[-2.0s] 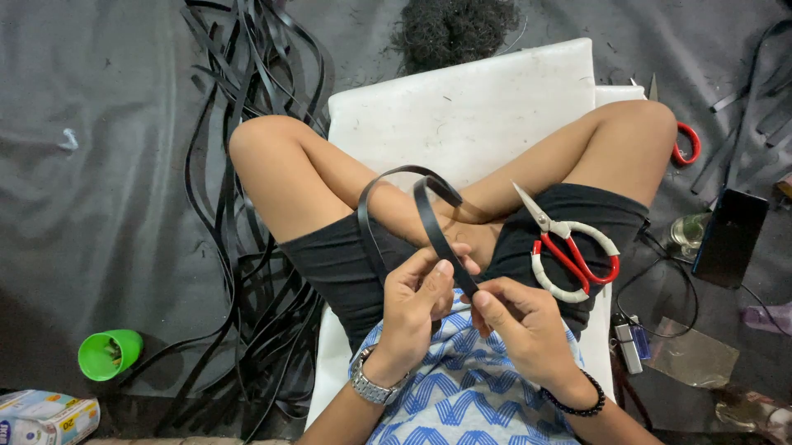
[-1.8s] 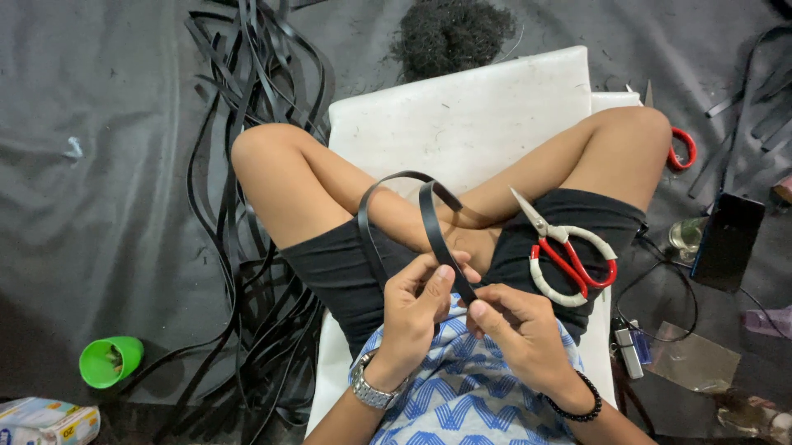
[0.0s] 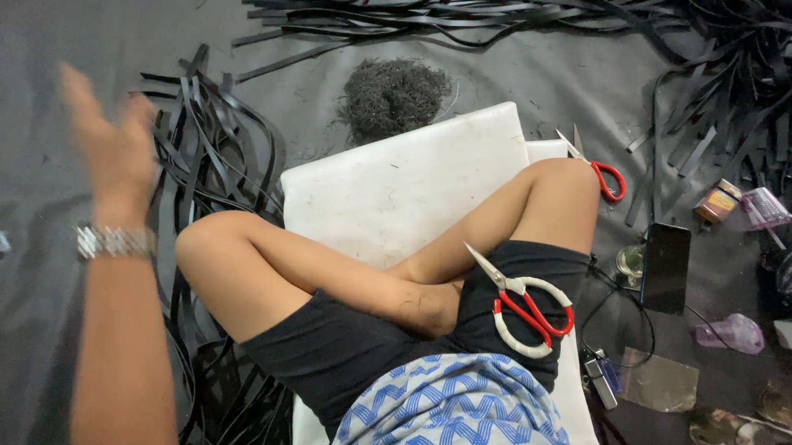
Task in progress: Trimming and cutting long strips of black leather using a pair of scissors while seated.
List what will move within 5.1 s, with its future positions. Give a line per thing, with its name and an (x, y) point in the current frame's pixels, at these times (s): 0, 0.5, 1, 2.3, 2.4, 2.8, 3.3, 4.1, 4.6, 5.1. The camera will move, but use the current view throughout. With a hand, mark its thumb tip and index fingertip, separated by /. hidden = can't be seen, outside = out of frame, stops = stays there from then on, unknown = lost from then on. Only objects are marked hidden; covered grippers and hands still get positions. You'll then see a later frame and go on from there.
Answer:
scissors with red and white wrapped handles: (517, 298) (517, 298) (496, 300) (499, 294) (499, 290) (501, 288) (503, 298) (467, 310) (462, 316) (520, 290)
long black leather strip: hidden hidden hidden hidden hidden hidden hidden hidden (117, 325) (87, 300)
left hand: (142, 103)/(63, 71) (225, 251)/(210, 228) (387, 362)/(410, 368) (390, 271)/(404, 260) (422, 282)/(431, 283) (424, 284)/(427, 269) (252, 332)/(217, 303) (231, 338)/(216, 341) (122, 345)/(147, 341) (107, 325)/(125, 287)
right hand: (775, 70)/(768, 84) (509, 253)/(514, 226) (495, 316)/(499, 283) (494, 304)/(503, 276) (495, 301)/(504, 273) (498, 298)/(507, 271) (494, 300)/(491, 278) (455, 307)/(449, 292) (453, 307)/(443, 293) (509, 299)/(527, 270)

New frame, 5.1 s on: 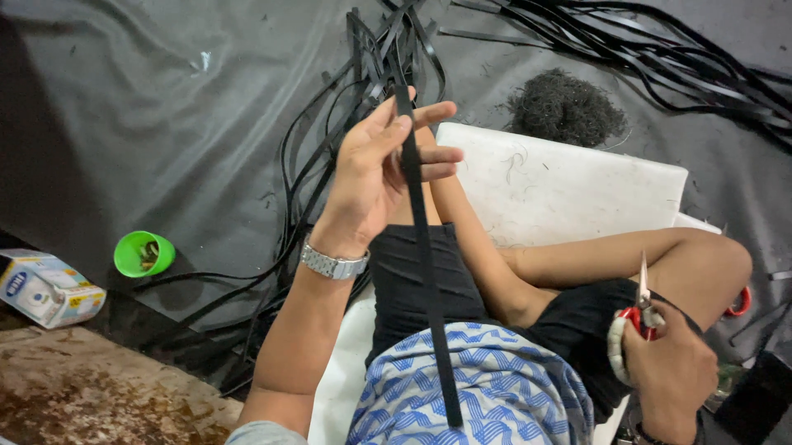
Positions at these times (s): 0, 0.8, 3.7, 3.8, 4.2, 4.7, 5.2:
scissors with red and white wrapped handles: (642, 311) (638, 318) (638, 318) (638, 318) (635, 316) (638, 327) (557, 351)
long black leather strip: (402, 93) (478, 119) (566, 216) (565, 118) (467, 96) (497, 111) (504, 139)
left hand: (408, 117)/(420, 101) (498, 149)/(499, 129) (415, 207)/(423, 206) (440, 203)/(450, 207) (502, 224)/(504, 226) (516, 264)/(516, 252) (517, 294)/(512, 273)
right hand: (619, 317)/(647, 303) (529, 332)/(495, 315) unknown

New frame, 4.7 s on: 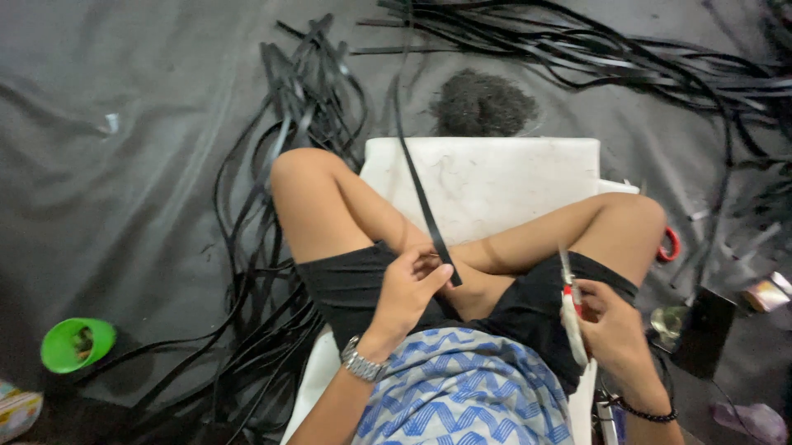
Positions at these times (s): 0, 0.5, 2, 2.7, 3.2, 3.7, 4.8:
scissors with red and white wrapped handles: (570, 299) (494, 344) (513, 345) (526, 333) (516, 357) (511, 359) (509, 361)
long black leather strip: (398, 124) (409, 149) (425, 169) (430, 169) (421, 169) (415, 173) (421, 176)
left hand: (451, 265)/(450, 253) (455, 295)/(447, 275) (462, 305)/(450, 286) (460, 306)/(457, 294) (448, 294)/(442, 286) (449, 300)/(437, 300) (458, 314)/(450, 307)
right hand: (562, 313)/(570, 290) (467, 354)/(479, 329) (479, 353)/(499, 344) (482, 331)/(486, 335) (483, 359)/(487, 336) (485, 360)/(493, 351) (489, 362)/(500, 358)

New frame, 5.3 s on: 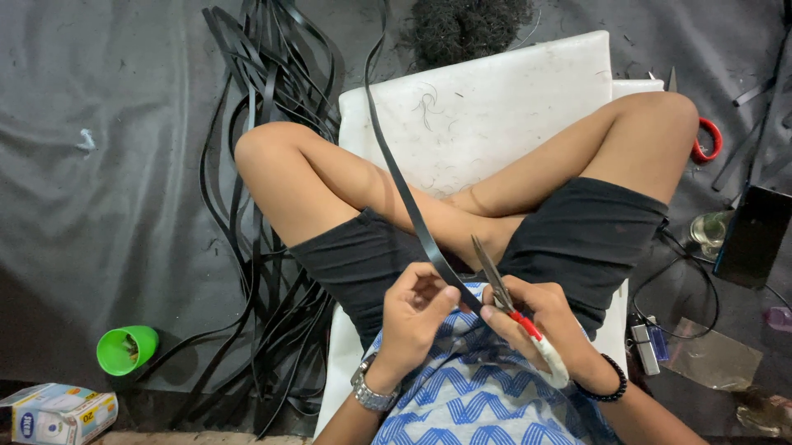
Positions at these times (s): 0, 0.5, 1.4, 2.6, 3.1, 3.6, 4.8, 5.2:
scissors with red and white wrapped handles: (516, 315) (518, 332) (516, 337) (508, 333) (531, 319) (538, 318) (517, 328) (529, 335)
long black leather strip: (382, 146) (361, 163) (370, 168) (385, 171) (381, 187) (385, 200) (401, 209) (387, 225)
left hand: (451, 286)/(446, 281) (404, 257)/(400, 248) (424, 269)/(419, 264) (448, 286)/(438, 285) (447, 288)/(433, 290) (418, 264)/(415, 267) (441, 279)/(436, 286) (418, 264)/(411, 272)
right hand: (482, 311)/(489, 314) (490, 331)/(500, 318) (499, 344)/(491, 322) (495, 324)/(499, 317) (500, 319)/(497, 318) (506, 318)/(531, 329) (487, 326)/(499, 329) (507, 330)/(516, 320)

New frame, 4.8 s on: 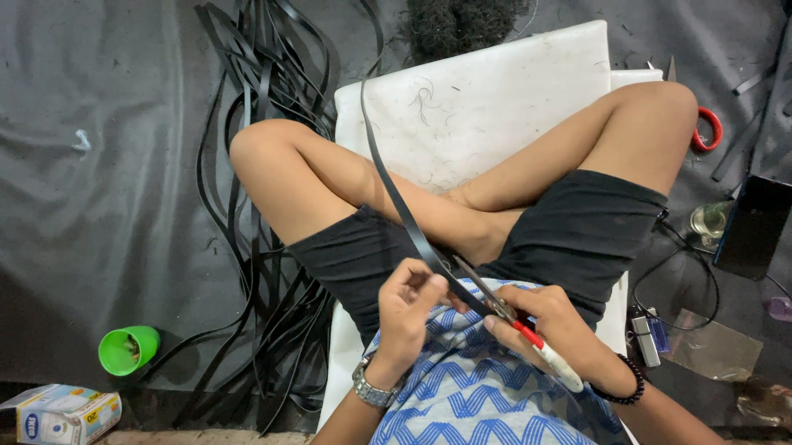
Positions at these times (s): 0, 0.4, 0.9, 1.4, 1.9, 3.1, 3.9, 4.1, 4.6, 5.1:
scissors with red and white wrapped handles: (516, 323) (529, 329) (508, 321) (509, 320) (507, 316) (508, 319) (503, 314) (500, 313) (525, 293) (532, 310)
long black leather strip: (398, 204) (384, 221) (400, 224) (398, 221) (405, 228) (399, 228) (404, 230) (401, 232) (406, 233) (403, 242)
left hand: (439, 275)/(434, 281) (416, 260)/(409, 268) (441, 272)/(432, 283) (444, 275)/(435, 286) (449, 281)/(441, 288) (444, 275)/(435, 285) (444, 277)/(436, 286) (441, 275)/(436, 284) (432, 260)/(430, 267) (419, 256)/(416, 265)
right hand: (486, 321)/(498, 324) (507, 324)/(516, 314) (506, 314)/(503, 316) (495, 312)/(502, 310) (494, 312)/(504, 308) (493, 313)/(502, 304) (497, 304)/(496, 299) (493, 305)/(497, 298) (487, 293)/(491, 298) (503, 309)/(520, 304)

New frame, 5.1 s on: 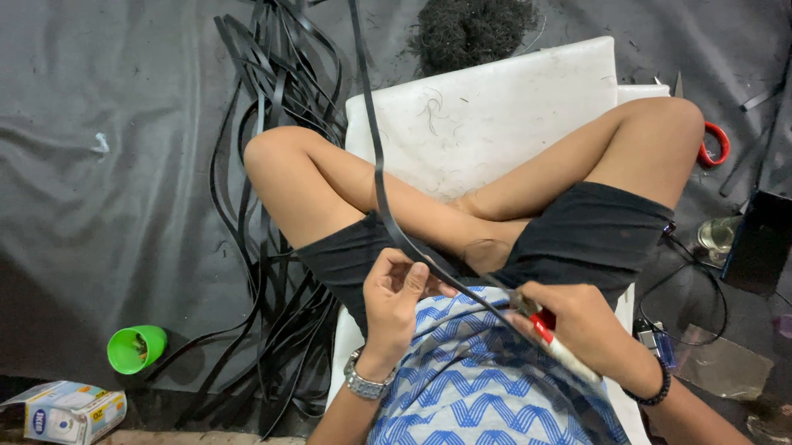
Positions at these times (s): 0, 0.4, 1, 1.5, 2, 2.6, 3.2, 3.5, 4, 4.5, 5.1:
scissors with red and white wrapped handles: (536, 320) (514, 328) (534, 317) (549, 304) (511, 323) (509, 328) (518, 326) (534, 315) (523, 314) (524, 326) (507, 317)
long black leather strip: (410, 250) (422, 252) (427, 252) (426, 261) (434, 267) (433, 270) (441, 272) (433, 269) (435, 272) (438, 274) (443, 274)
left hand: (425, 264)/(423, 273) (452, 280)/(443, 290) (445, 272)/(439, 286) (415, 256)/(413, 262) (451, 281)/(438, 288) (446, 281)/(436, 287) (438, 273)/(435, 283) (409, 258)/(406, 265) (417, 265)/(411, 275) (419, 262)/(415, 272) (438, 273)/(434, 285)
right hand: (508, 319)/(524, 314) (512, 324)/(515, 327) (498, 315)/(506, 321) (516, 310)/(533, 321) (494, 321)/(503, 308) (512, 320)/(513, 326) (492, 322)/(501, 321) (514, 319)/(526, 312) (499, 314)/(519, 307) (515, 325)/(518, 325) (502, 310)/(510, 311)

